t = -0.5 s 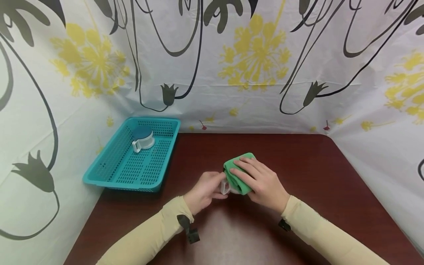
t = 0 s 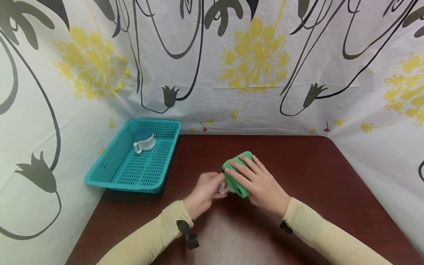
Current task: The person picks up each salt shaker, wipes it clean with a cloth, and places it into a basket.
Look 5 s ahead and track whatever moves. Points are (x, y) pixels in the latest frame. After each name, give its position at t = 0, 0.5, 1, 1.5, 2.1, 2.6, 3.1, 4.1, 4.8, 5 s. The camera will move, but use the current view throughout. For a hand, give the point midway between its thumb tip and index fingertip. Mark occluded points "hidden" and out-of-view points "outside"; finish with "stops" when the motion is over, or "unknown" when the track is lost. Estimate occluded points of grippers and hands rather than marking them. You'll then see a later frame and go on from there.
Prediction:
white salt shaker with lime-green lid: (232, 185) (234, 177) (237, 178) (235, 178) (235, 180) (236, 178) (235, 177) (235, 184) stops
green cleaning cloth: (239, 174) (252, 169) (259, 169) (249, 173) (244, 175) (253, 163) (249, 164) (235, 172) (248, 162) (248, 163)
right hand: (242, 176) (253, 171) (260, 170) (251, 174) (245, 177) (255, 165) (253, 163) (237, 174) (249, 163) (249, 163)

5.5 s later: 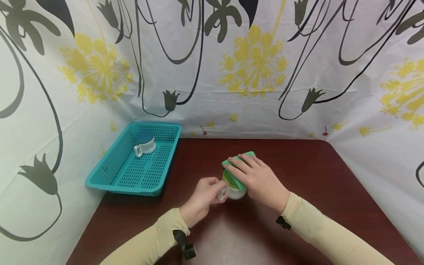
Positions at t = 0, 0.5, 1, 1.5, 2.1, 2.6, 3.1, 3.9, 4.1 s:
white salt shaker with lime-green lid: (235, 184) (234, 186) (229, 176) (226, 171) (225, 168) (227, 164) (227, 164) (224, 165) (222, 163)
green cleaning cloth: (239, 170) (236, 172) (248, 166) (242, 166) (243, 169) (241, 185) (242, 187) (241, 177) (240, 183)
left hand: (230, 186) (230, 186) (226, 180) (224, 173) (223, 171) (223, 169) stops
right hand: (239, 170) (237, 174) (250, 166) (243, 166) (235, 175) (233, 201) (235, 202) (239, 182) (242, 184)

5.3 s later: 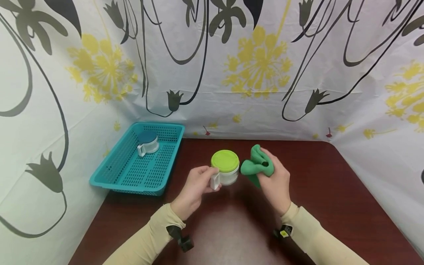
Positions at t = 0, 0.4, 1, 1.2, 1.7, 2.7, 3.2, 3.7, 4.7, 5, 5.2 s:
white salt shaker with lime-green lid: (225, 168) (227, 170) (226, 168) (228, 169) (229, 173) (233, 178) (235, 179) (236, 180) (244, 194) (243, 193) (242, 191)
green cleaning cloth: (257, 164) (245, 164) (246, 175) (248, 177) (251, 170) (252, 170) (253, 184) (254, 183) (248, 169) (253, 181) (254, 181)
left hand: (223, 172) (225, 174) (224, 174) (225, 175) (225, 178) (227, 183) (230, 181) (232, 183) (235, 195) (235, 192) (234, 190)
right hand: (264, 157) (252, 160) (250, 171) (252, 172) (256, 165) (250, 168) (250, 180) (251, 177) (249, 170) (242, 180) (242, 180)

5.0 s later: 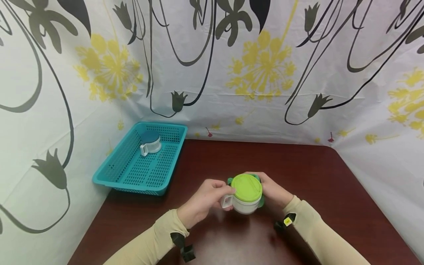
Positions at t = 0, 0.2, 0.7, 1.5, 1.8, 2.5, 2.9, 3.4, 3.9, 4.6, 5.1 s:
white salt shaker with lime-green lid: (246, 194) (245, 192) (243, 193) (249, 202) (252, 203) (252, 201) (252, 203) (249, 202) (240, 190) (229, 178) (225, 170)
green cleaning cloth: (255, 183) (256, 184) (255, 184) (246, 172) (242, 177) (245, 183) (244, 182) (249, 174) (253, 169) (247, 182) (252, 176)
left hand: (237, 194) (236, 191) (234, 191) (238, 199) (240, 200) (242, 198) (244, 199) (238, 200) (231, 189) (225, 181) (220, 171)
right hand: (244, 182) (244, 182) (246, 182) (252, 172) (249, 179) (241, 192) (244, 187) (254, 175) (255, 169) (241, 192) (250, 188)

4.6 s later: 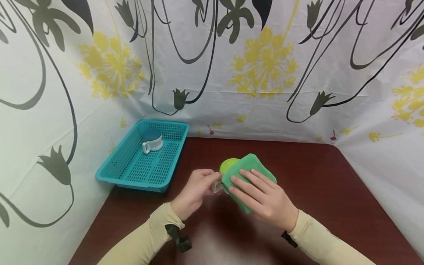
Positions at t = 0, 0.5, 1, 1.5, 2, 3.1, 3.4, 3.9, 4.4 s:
white salt shaker with lime-green lid: (230, 175) (226, 167) (202, 148) (178, 138) (166, 139) (164, 147) stops
green cleaning cloth: (248, 180) (254, 173) (269, 174) (285, 174) (299, 174) (311, 181) (314, 184) (316, 186) (317, 189)
left hand: (226, 179) (221, 169) (198, 148) (173, 135) (161, 135) (161, 143) (161, 146) stops
right hand: (242, 189) (252, 185) (273, 182) (290, 179) (305, 177) (319, 181) (316, 186) (315, 189) (310, 191)

